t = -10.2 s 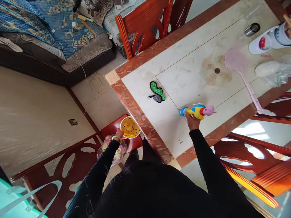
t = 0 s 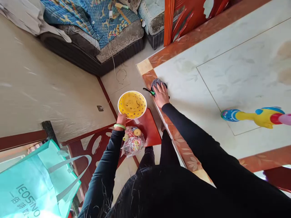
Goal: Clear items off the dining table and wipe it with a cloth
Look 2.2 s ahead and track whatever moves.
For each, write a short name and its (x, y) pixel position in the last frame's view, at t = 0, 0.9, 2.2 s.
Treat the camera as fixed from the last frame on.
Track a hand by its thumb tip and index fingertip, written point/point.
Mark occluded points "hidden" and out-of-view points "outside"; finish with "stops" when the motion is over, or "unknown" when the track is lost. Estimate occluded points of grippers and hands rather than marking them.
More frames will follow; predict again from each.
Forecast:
yellow dotted bowl: (132, 105) (139, 107) (134, 85)
gray and green cloth: (158, 87) (187, 129) (207, 34)
left hand: (128, 115)/(125, 108) (138, 119)/(135, 110) (132, 94)/(128, 89)
right hand: (155, 96)/(153, 87) (184, 137)/(181, 127) (198, 39)/(204, 35)

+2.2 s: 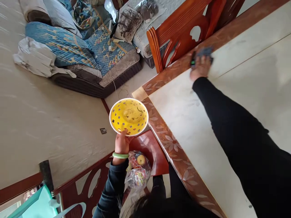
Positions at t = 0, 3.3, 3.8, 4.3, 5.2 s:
yellow dotted bowl: (129, 117) hidden hidden hidden (246, 214)
gray and green cloth: (202, 57) (213, 201) (286, 195) outside outside
right hand: (192, 63)/(198, 58) (208, 215)/(204, 198) (250, 192)/(263, 182) outside outside

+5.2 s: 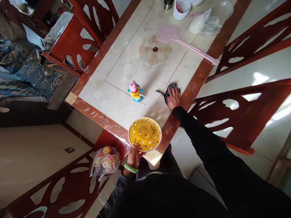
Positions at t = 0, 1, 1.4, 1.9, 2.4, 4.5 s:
yellow dotted bowl: (145, 134) (154, 121) (153, 120) (154, 120) (154, 121) (181, 81)
gray and green cloth: (171, 93) (157, 85) (181, 87) (169, 105) (173, 97) (161, 104)
left hand: (142, 142)/(138, 137) (155, 129)/(151, 129) (157, 128)/(152, 127) stops
right hand: (168, 97)/(169, 88) (155, 92)/(153, 84) (179, 92)/(178, 84) (169, 112)/(163, 105) (178, 103)/(170, 97) (160, 113)/(156, 105)

